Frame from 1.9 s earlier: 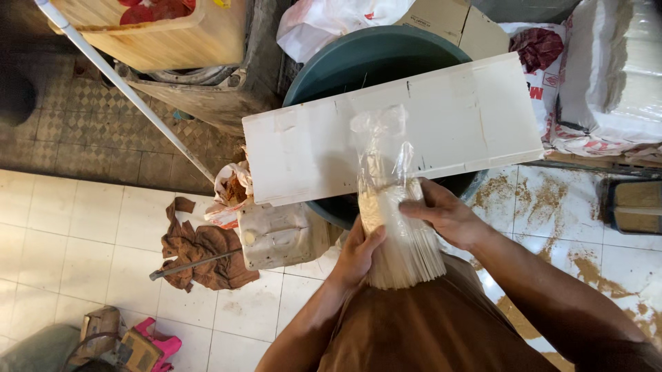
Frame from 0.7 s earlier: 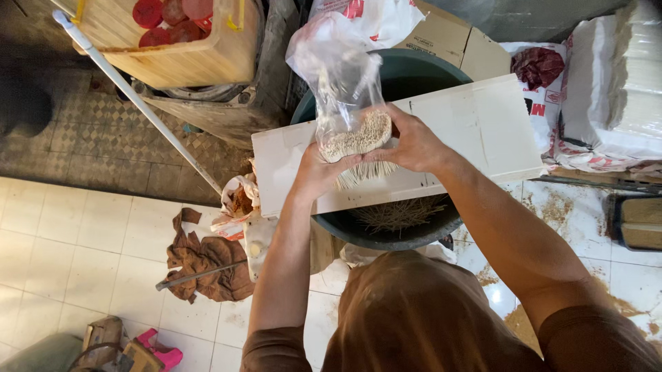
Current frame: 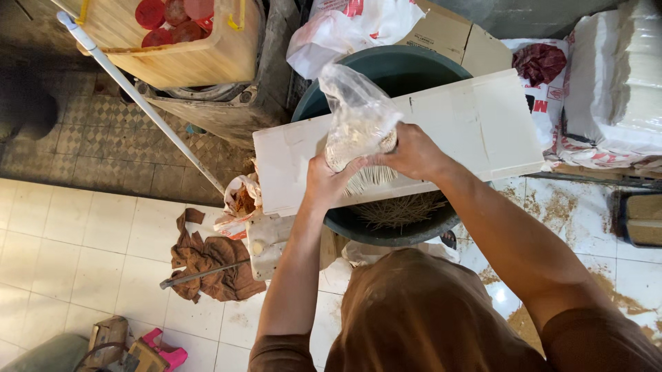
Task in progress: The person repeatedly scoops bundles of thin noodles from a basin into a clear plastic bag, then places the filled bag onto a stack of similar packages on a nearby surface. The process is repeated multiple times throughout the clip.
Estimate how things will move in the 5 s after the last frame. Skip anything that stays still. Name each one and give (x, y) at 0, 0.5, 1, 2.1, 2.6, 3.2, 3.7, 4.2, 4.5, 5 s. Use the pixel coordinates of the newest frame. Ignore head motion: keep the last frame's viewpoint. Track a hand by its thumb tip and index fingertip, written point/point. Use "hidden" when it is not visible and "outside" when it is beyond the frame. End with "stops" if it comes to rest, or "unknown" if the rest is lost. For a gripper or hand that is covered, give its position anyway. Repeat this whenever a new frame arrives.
noodle bundle in clear plastic bag: (361, 143) (367, 165) (399, 238) (401, 177) (388, 136) (343, 130) (378, 134) (382, 125) (386, 145) (391, 150)
left hand: (367, 160)/(359, 140) (356, 156)/(354, 140) (389, 244)/(395, 239) (396, 170)/(394, 165) (384, 157)/(387, 153) (306, 145)/(360, 156) (392, 144)/(372, 118) (392, 154)/(356, 111) (392, 159)/(387, 142) (401, 172)/(392, 136)
right hand: (367, 162)/(381, 132) (376, 149)/(371, 138) (409, 211)/(402, 188) (408, 160)/(426, 150) (397, 147)/(403, 136) (368, 110)/(353, 101) (410, 104)/(401, 81) (375, 153)/(383, 125) (390, 157)/(405, 133) (396, 169)/(394, 152)

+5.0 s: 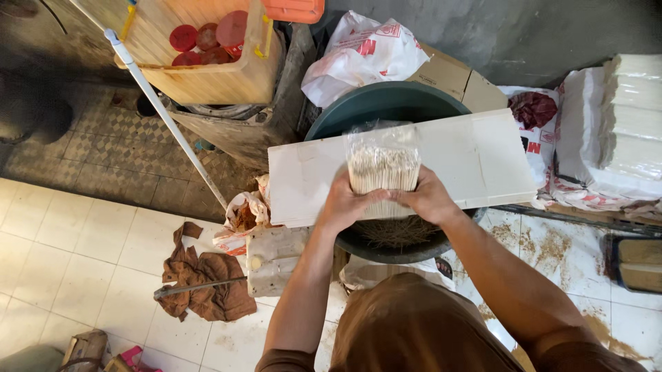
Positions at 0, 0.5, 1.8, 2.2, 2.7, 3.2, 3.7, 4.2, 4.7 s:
noodle bundle in clear plastic bag: (383, 174) (379, 154) (379, 164) (379, 162) (431, 215) (508, 305) outside (638, 304) outside
left hand: (391, 193)/(384, 160) (386, 171)/(362, 141) (385, 181)/(372, 152) (379, 183)/(375, 161) (422, 176)/(410, 154) (526, 316)/(549, 261) (503, 319)/(488, 293) (607, 305)/(588, 290) (620, 212)/(594, 204)
right hand: (387, 191)/(385, 175) (381, 173)/(382, 161) (380, 183)/(385, 164) (382, 188)/(388, 171) (429, 228)/(420, 203) (499, 297)/(484, 258) (526, 351)/(514, 308) outside/(645, 281) outside

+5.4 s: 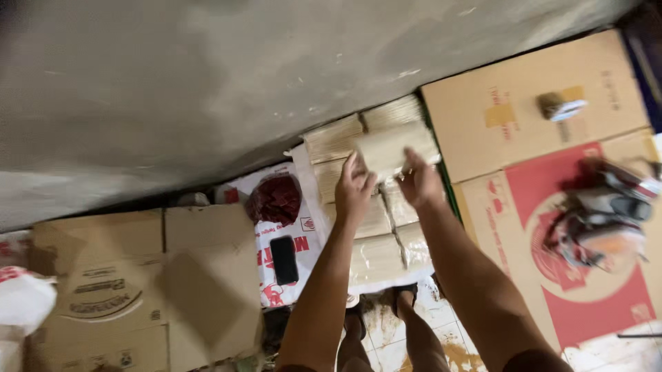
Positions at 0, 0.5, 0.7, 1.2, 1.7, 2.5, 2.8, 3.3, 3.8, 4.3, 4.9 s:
noodle bundle in clear plastic bag: (395, 150) (384, 112) (386, 107) (513, 168) stops
left hand: (377, 172)/(355, 150) (377, 160)/(366, 130) (374, 162)/(357, 134) (335, 239)/(319, 207) outside outside outside outside outside outside outside
right hand: (412, 149)/(405, 147) (377, 149)/(389, 122) (367, 137)/(376, 104) (350, 217)/(322, 205) outside/(32, 301) outside outside outside outside outside outside

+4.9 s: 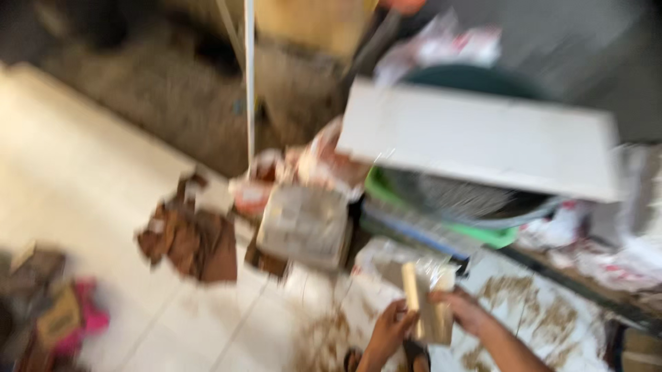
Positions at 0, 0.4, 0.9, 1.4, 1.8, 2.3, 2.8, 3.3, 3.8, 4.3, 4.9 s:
noodle bundle in clear plastic bag: (428, 303) (464, 274) (516, 265) (540, 225) (516, 202) (516, 158) (505, 144) (524, 142) (522, 135) (525, 133) (518, 137)
left hand: (415, 311)/(412, 301) (474, 287)/(465, 261) (507, 252)/(481, 230) (478, 186)/(511, 195) (553, 143)/(518, 117) (549, 178)/(525, 131) (504, 162)/(486, 134) (544, 156)/(533, 119) (534, 155)/(515, 116) (534, 154)/(516, 117) (514, 160)/(500, 126)
right hand: (431, 296)/(426, 292) (465, 267)/(461, 255) (514, 274)/(508, 228) (542, 239)/(529, 205) (509, 222)/(520, 213) (491, 188)/(497, 155) (515, 161)/(532, 131) (509, 167)/(521, 148) (509, 160)/(534, 128) (510, 168)/(529, 132) (528, 157)/(529, 142)

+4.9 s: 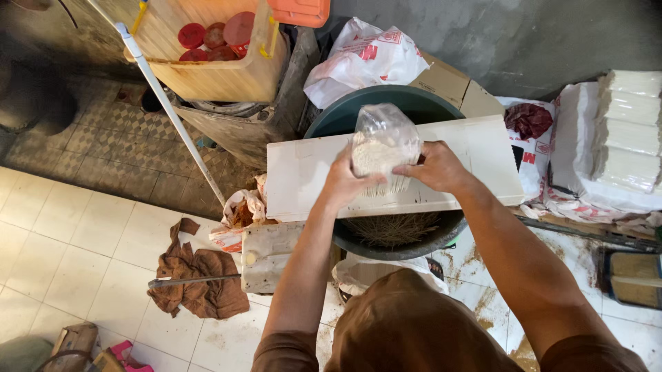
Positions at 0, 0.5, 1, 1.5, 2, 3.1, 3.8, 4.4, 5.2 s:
noodle bundle in clear plastic bag: (384, 155) (379, 155) (376, 156) (374, 155) (372, 158) (372, 154) (370, 155) (374, 157) (369, 152)
left hand: (384, 177)/(371, 147) (388, 179)/(360, 141) (375, 170)/(361, 140) (373, 168)/(363, 148) (378, 168)/(363, 151) (375, 164)/(363, 145) stops
right hand: (392, 172)/(394, 154) (384, 172)/(391, 144) (387, 155)/(381, 138) (378, 171)/(388, 149) (378, 170)/(382, 149) (378, 162)/(380, 138) (374, 165)/(380, 137) (376, 164)/(379, 146) (375, 166)/(377, 135)

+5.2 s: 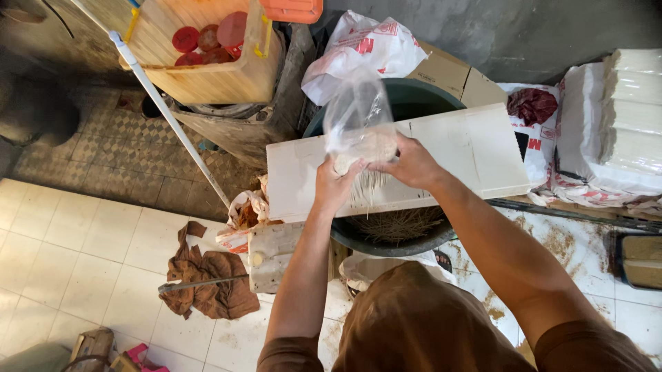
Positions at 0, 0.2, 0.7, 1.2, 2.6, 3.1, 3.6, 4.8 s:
noodle bundle in clear plastic bag: (364, 153) (364, 155) (370, 156) (372, 154) (397, 192) (376, 152) (373, 162) (370, 157)
left hand: (367, 164)/(356, 150) (366, 164)/(353, 153) (368, 167)/(354, 148) (370, 168)/(355, 148) (372, 185)/(365, 171) (385, 164)/(374, 147) (381, 173)/(362, 150) (375, 165)/(362, 148)
right hand: (370, 167)/(370, 135) (367, 167)/(371, 135) (372, 168)/(371, 138) (375, 169)/(374, 146) (398, 182)/(400, 159) (385, 168)/(391, 149) (388, 178)/(389, 154) (380, 167)/(384, 139)

